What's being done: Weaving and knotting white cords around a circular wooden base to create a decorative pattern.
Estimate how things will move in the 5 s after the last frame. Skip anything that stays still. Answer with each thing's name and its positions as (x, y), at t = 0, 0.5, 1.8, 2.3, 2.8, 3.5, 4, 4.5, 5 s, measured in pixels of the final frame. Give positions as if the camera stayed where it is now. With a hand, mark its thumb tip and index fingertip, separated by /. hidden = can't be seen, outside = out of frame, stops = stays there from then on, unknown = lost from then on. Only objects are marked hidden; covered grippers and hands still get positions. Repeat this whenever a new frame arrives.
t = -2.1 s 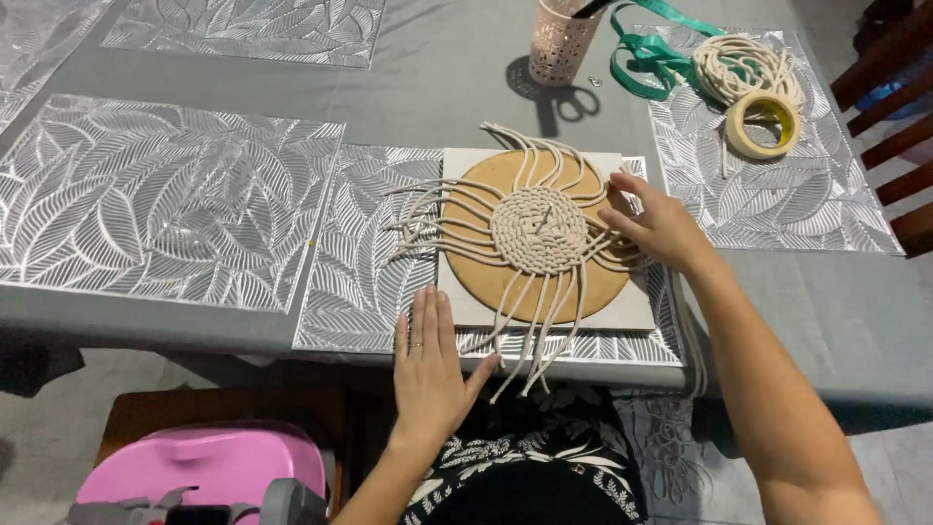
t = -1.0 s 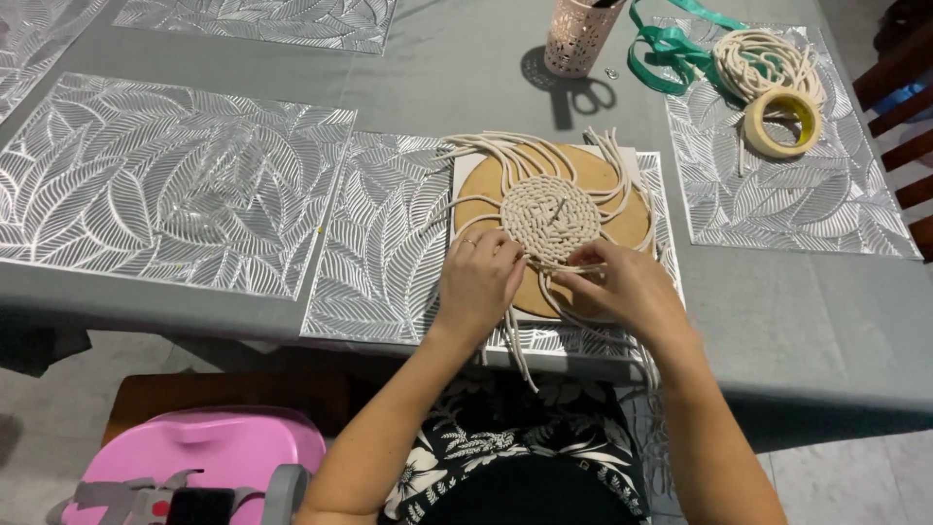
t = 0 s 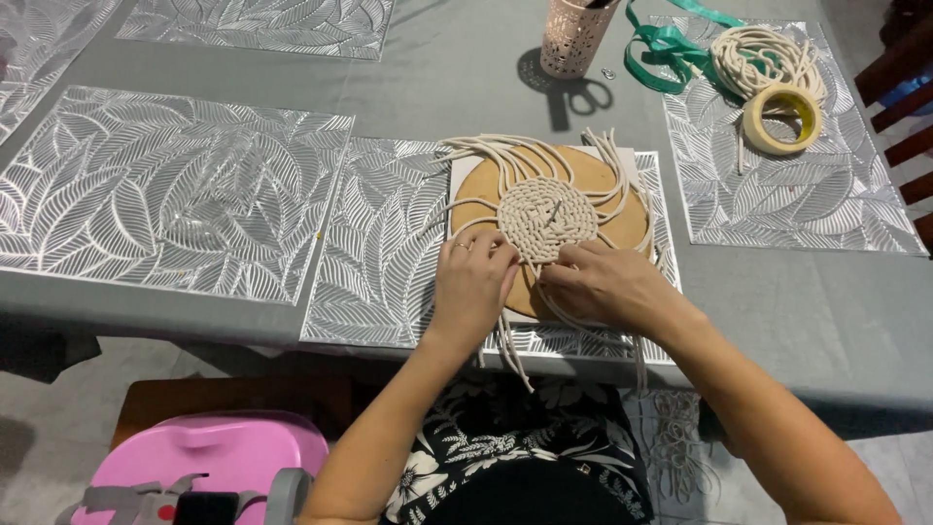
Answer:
left hand: (516, 267)/(512, 259) (555, 271)/(542, 266) (542, 324)/(538, 308) (536, 278)/(526, 274) (531, 275)/(520, 276) (583, 267)/(570, 268) (571, 266)/(573, 255) (555, 228)/(563, 245) (546, 315)/(562, 299)
right hand: (558, 287)/(558, 283) (570, 298)/(555, 280) (554, 280)/(559, 267) (564, 264)/(569, 251) (573, 290)/(562, 281) (596, 295)/(583, 286) (600, 297)/(576, 288) (587, 314)/(573, 284) (574, 263)/(578, 250)

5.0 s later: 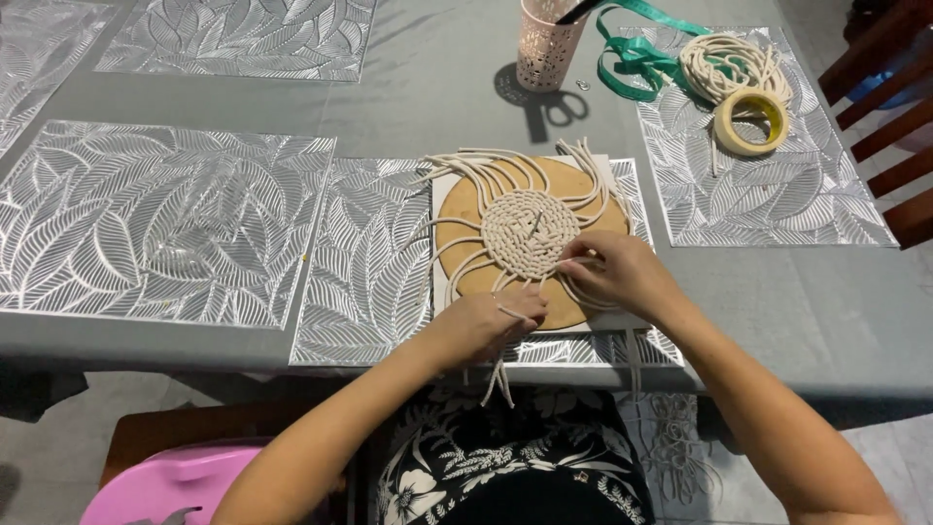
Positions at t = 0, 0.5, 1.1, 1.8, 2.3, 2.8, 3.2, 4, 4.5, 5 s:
left hand: (534, 323)/(550, 306) (532, 368)/(553, 288) (526, 364)/(549, 290) (573, 272)/(568, 263) (579, 266)/(578, 258) (567, 262)/(562, 253) (564, 254)/(578, 264) (552, 388)/(572, 303) (557, 367)/(570, 291) (557, 374)/(572, 292)
right hand: (560, 270)/(562, 258) (565, 275)/(563, 258) (585, 294)/(587, 288) (594, 291)/(594, 284) (592, 292)/(590, 283) (593, 294)/(588, 283) (587, 276)/(585, 274) (571, 255)/(575, 242) (618, 264)/(622, 281) unknown

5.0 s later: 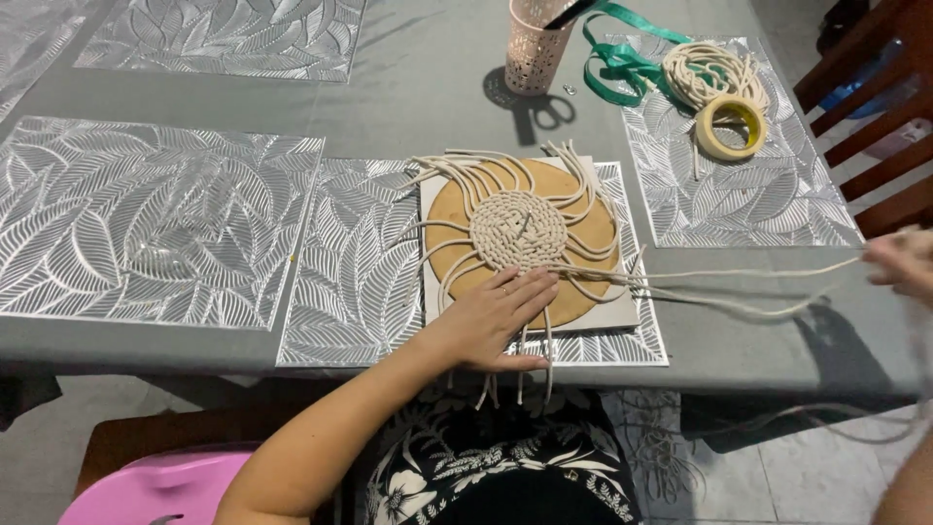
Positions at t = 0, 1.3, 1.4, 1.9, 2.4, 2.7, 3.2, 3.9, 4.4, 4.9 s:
left hand: (548, 371)/(562, 291) (547, 365)/(558, 284) (535, 358)/(525, 276) (454, 343)/(430, 305) (450, 325)/(430, 298) (511, 296)/(497, 279) (485, 270)/(482, 263) (488, 273)/(481, 271) (521, 279)/(508, 272) (528, 270)/(517, 275)

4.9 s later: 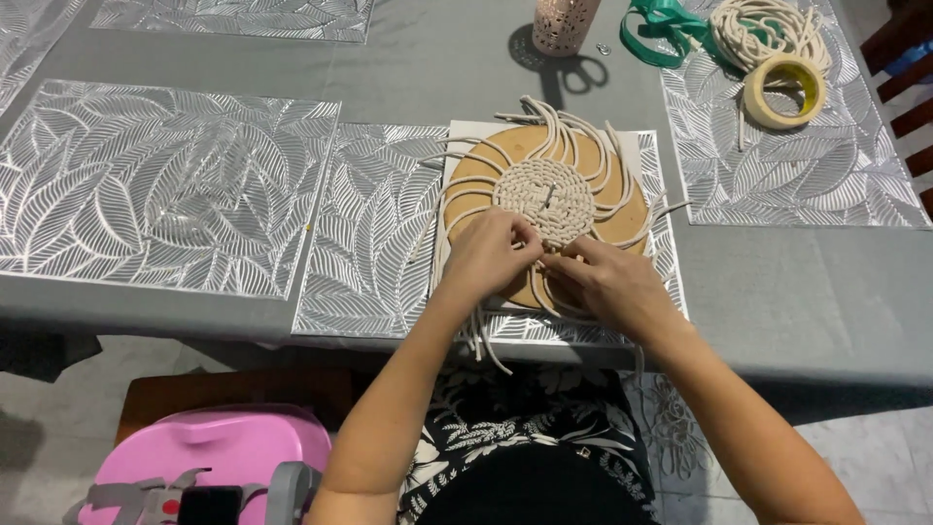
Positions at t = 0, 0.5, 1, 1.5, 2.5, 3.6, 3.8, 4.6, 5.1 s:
left hand: (545, 247)/(533, 252) (546, 232)/(531, 251) (532, 298)/(495, 302) (525, 264)/(519, 261) (555, 260)/(547, 249) (542, 214)/(557, 235) (563, 280)/(574, 298) (536, 323)/(563, 279) (544, 319)/(564, 280)
right hand: (558, 272)/(554, 265) (557, 273)/(554, 266) (556, 269)/(554, 255) (558, 249)/(567, 241) (582, 278)/(574, 268) (579, 276)/(575, 271) (576, 266)/(576, 251) (571, 250)/(575, 242) (595, 268)/(595, 261)

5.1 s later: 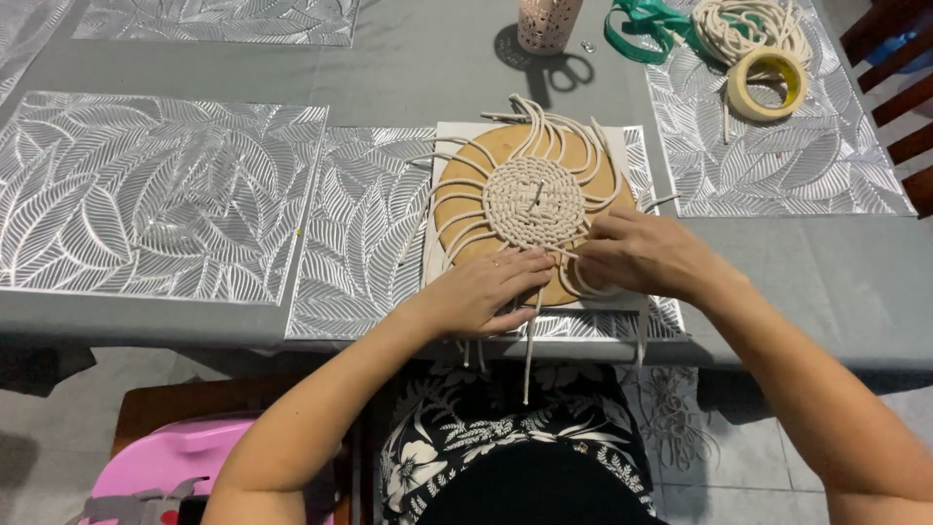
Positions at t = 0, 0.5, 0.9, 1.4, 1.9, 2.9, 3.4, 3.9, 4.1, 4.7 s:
left hand: (537, 318)/(555, 280) (580, 244)/(569, 243) (584, 240)/(580, 233) (570, 241)/(572, 222) (561, 217)/(575, 239) (542, 349)/(576, 279) (557, 335)/(568, 269) (587, 249)/(583, 242) (602, 243)/(586, 240) (589, 246)/(591, 231)
right hand: (585, 266)/(584, 259) (595, 271)/(587, 257) (594, 273)/(589, 257) (591, 269)/(584, 259) (590, 266)/(583, 258) (570, 234)/(577, 220) (582, 231)/(580, 240) (613, 262)/(620, 260) (617, 260)/(620, 257) (606, 262)/(604, 255)

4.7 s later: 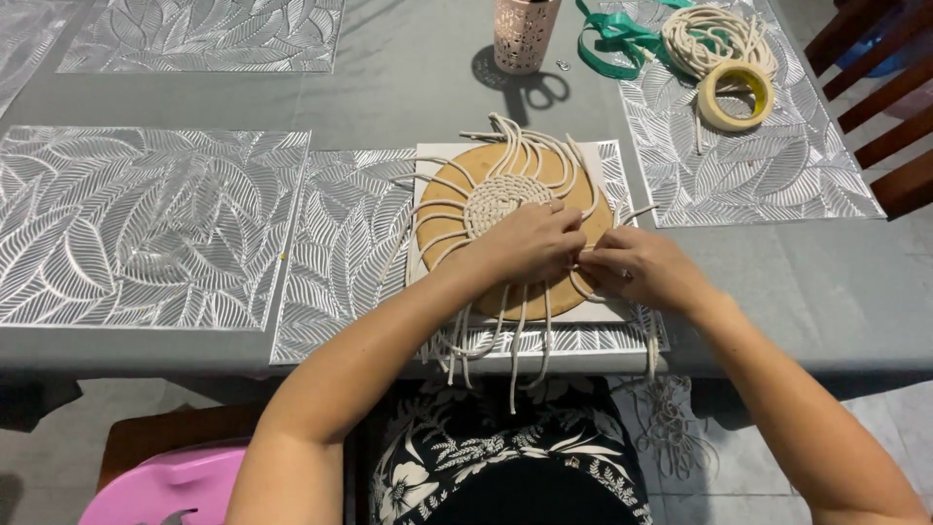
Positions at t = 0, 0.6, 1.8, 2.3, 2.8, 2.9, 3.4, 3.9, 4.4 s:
left hand: (572, 258)/(574, 243) (572, 326)/(580, 331) (556, 345)/(563, 265) (558, 342)/(564, 262) (564, 346)/(566, 265) (563, 348)/(567, 266) (564, 348)/(567, 266) (557, 347)/(547, 258) (440, 327)/(411, 301)
right hand: (589, 273)/(587, 266) (572, 258)/(578, 235) (736, 181)/(725, 198) (834, 294)/(833, 313) (792, 396)/(808, 348) (710, 350)/(722, 315) (584, 275)/(575, 264) (593, 174)/(594, 165) (587, 190)/(587, 179)

